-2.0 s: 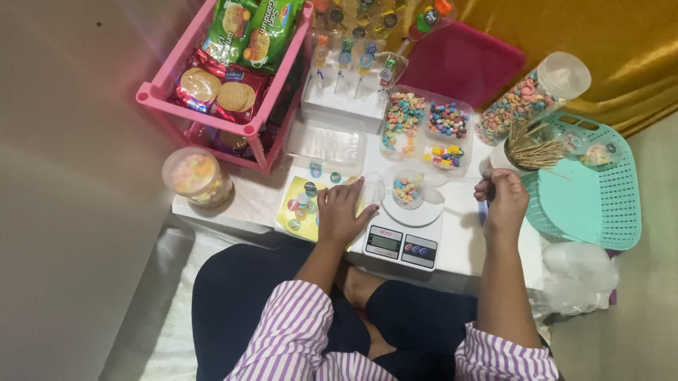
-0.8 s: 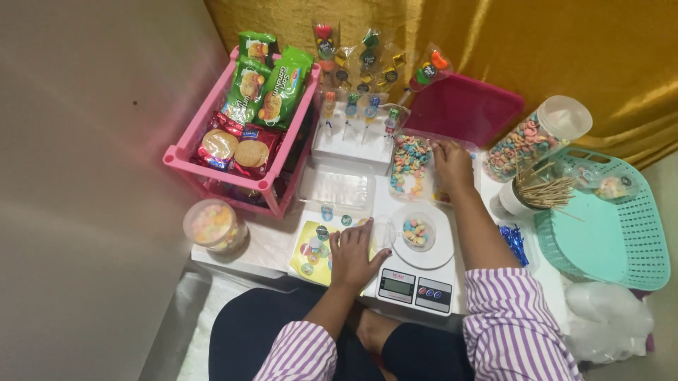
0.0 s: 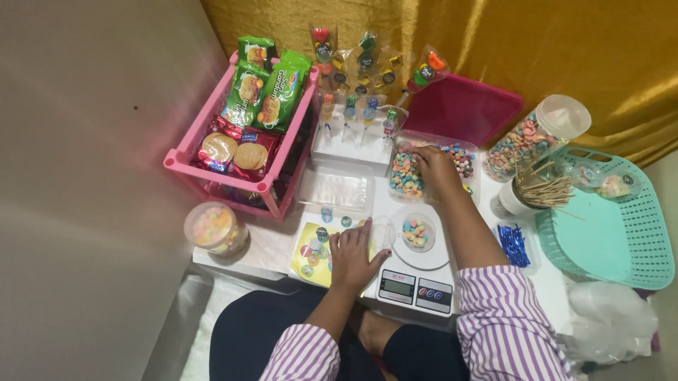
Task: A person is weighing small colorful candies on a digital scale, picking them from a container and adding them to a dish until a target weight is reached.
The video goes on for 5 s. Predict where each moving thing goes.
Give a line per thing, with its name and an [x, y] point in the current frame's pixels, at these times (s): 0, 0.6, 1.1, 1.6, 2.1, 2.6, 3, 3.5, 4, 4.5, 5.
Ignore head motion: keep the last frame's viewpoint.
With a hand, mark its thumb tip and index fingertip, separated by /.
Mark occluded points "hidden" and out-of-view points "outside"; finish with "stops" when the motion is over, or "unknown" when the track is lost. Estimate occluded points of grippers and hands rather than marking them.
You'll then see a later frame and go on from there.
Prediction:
clear plastic spoon: [409, 156] [421, 183] [427, 177] [423, 183] [429, 183] [433, 173] [413, 168] [452, 222] [448, 258] [438, 255] [441, 219]
left hand: [390, 249]/[370, 221] [391, 250]/[371, 220] [390, 250]/[374, 220] [386, 248]/[376, 223] [384, 248]/[376, 223] [388, 252]/[377, 223] [387, 251]/[377, 223] [386, 254]/[375, 226] [386, 255]/[373, 226] [383, 256]/[378, 230] [382, 254]/[380, 231]
right hand: [415, 160]/[409, 155] [434, 190]/[427, 186] [442, 180]/[438, 174] [436, 184]/[434, 180] [445, 184]/[442, 181] [445, 170]/[444, 165] [425, 171]/[419, 164] [481, 225]/[476, 216] [476, 271]/[468, 267] [464, 266]/[456, 264] [467, 215]/[460, 215]

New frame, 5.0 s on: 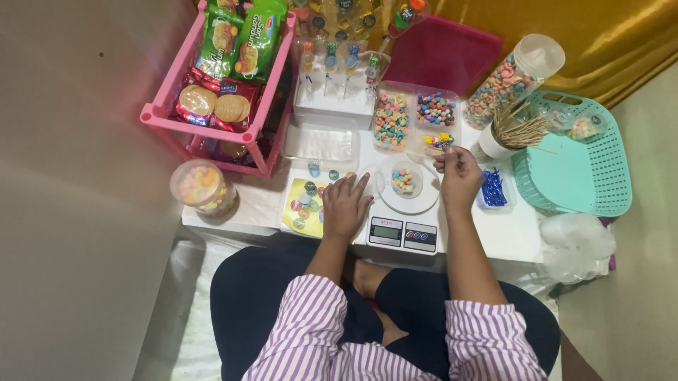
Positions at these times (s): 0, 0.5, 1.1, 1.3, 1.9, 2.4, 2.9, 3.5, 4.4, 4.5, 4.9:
clear plastic spoon: [427, 157] [413, 135] [412, 134] [414, 137] [412, 128] [411, 133] [432, 145] [440, 184] [420, 135] stops
right hand: [452, 150]/[445, 150] [439, 138]/[434, 134] [436, 140]/[431, 136] [444, 142]/[437, 139] [428, 133]/[423, 131] [441, 137]/[435, 134] [466, 153]/[459, 150] [462, 187]/[457, 187] [441, 135]/[437, 131] stops

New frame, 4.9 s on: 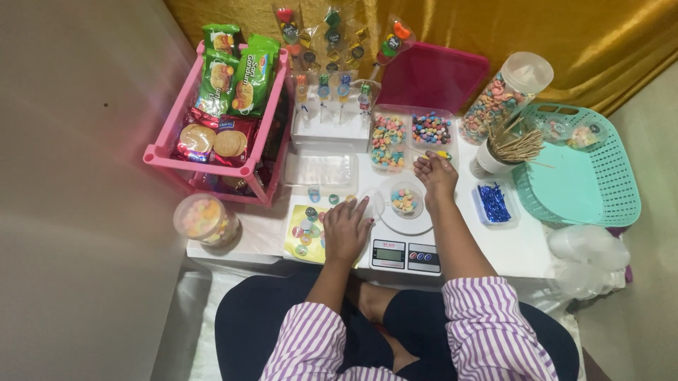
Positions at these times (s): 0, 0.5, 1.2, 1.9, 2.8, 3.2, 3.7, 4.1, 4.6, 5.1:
clear plastic spoon: [412, 151] [432, 164] [430, 194] [436, 174] [414, 160] [431, 165] [443, 191] [425, 200] [433, 194] [412, 159]
right hand: [434, 156]/[428, 151] [465, 169]/[456, 166] [453, 197]/[447, 195] [461, 175]/[453, 173] [439, 164]/[434, 160] [462, 168]/[454, 164] [468, 189]/[461, 192] [442, 197]/[440, 197] [452, 192]/[449, 192] [428, 161]/[424, 158]

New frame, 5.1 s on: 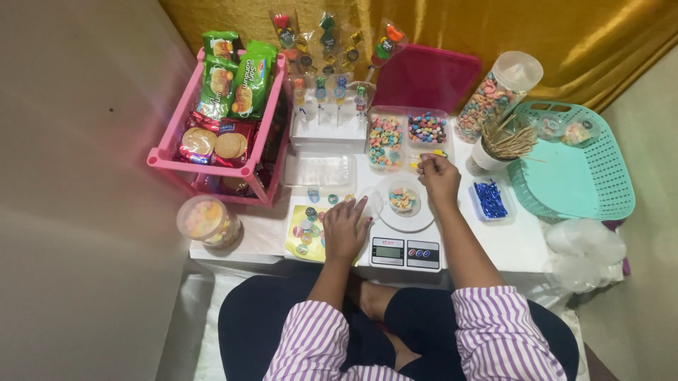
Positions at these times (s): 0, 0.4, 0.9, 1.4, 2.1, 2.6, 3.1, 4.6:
clear plastic spoon: [410, 159] [404, 158] [421, 165] [426, 199] [422, 204] [423, 171] [402, 153] [433, 194]
right hand: [426, 160]/[422, 158] [428, 157]/[423, 154] [450, 168]/[442, 165] [451, 203]/[445, 200] [442, 207]/[437, 205] [445, 172]/[439, 169] [414, 153]/[411, 151] [455, 179]/[447, 183]

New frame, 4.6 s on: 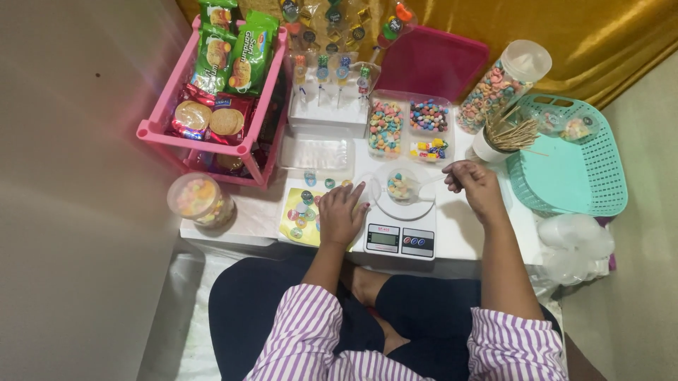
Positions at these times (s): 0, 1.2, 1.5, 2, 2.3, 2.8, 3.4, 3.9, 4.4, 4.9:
clear plastic spoon: [432, 181] [393, 135] [387, 145] [396, 138] [400, 140] [403, 146] [418, 148] [439, 172] [427, 144] [401, 138]
right hand: [455, 166]/[448, 170] [406, 136]/[403, 133] [396, 144]/[393, 143] [406, 133]/[401, 134] [417, 134]/[409, 136] [428, 142]/[418, 144] [452, 142]/[439, 145] [466, 153]/[458, 161] [447, 136]/[439, 140] [416, 133]/[410, 134]

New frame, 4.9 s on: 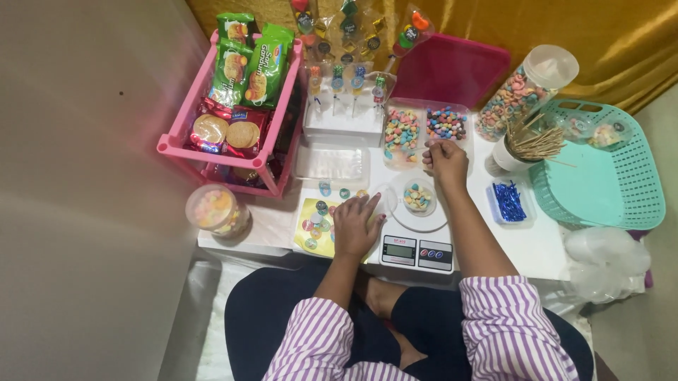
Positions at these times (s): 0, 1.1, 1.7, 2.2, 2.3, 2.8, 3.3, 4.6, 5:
clear plastic spoon: [417, 149] [440, 161] [461, 188] [459, 173] [450, 166] [413, 154] [415, 152] [433, 155] [461, 189]
right hand: [434, 144]/[427, 145] [476, 160]/[463, 161] [493, 184]/[485, 187] [494, 174]/[483, 176] [481, 163]/[470, 164] [424, 152]/[420, 149] [433, 149]/[426, 148] [464, 159]/[453, 158] [499, 191]/[486, 190]

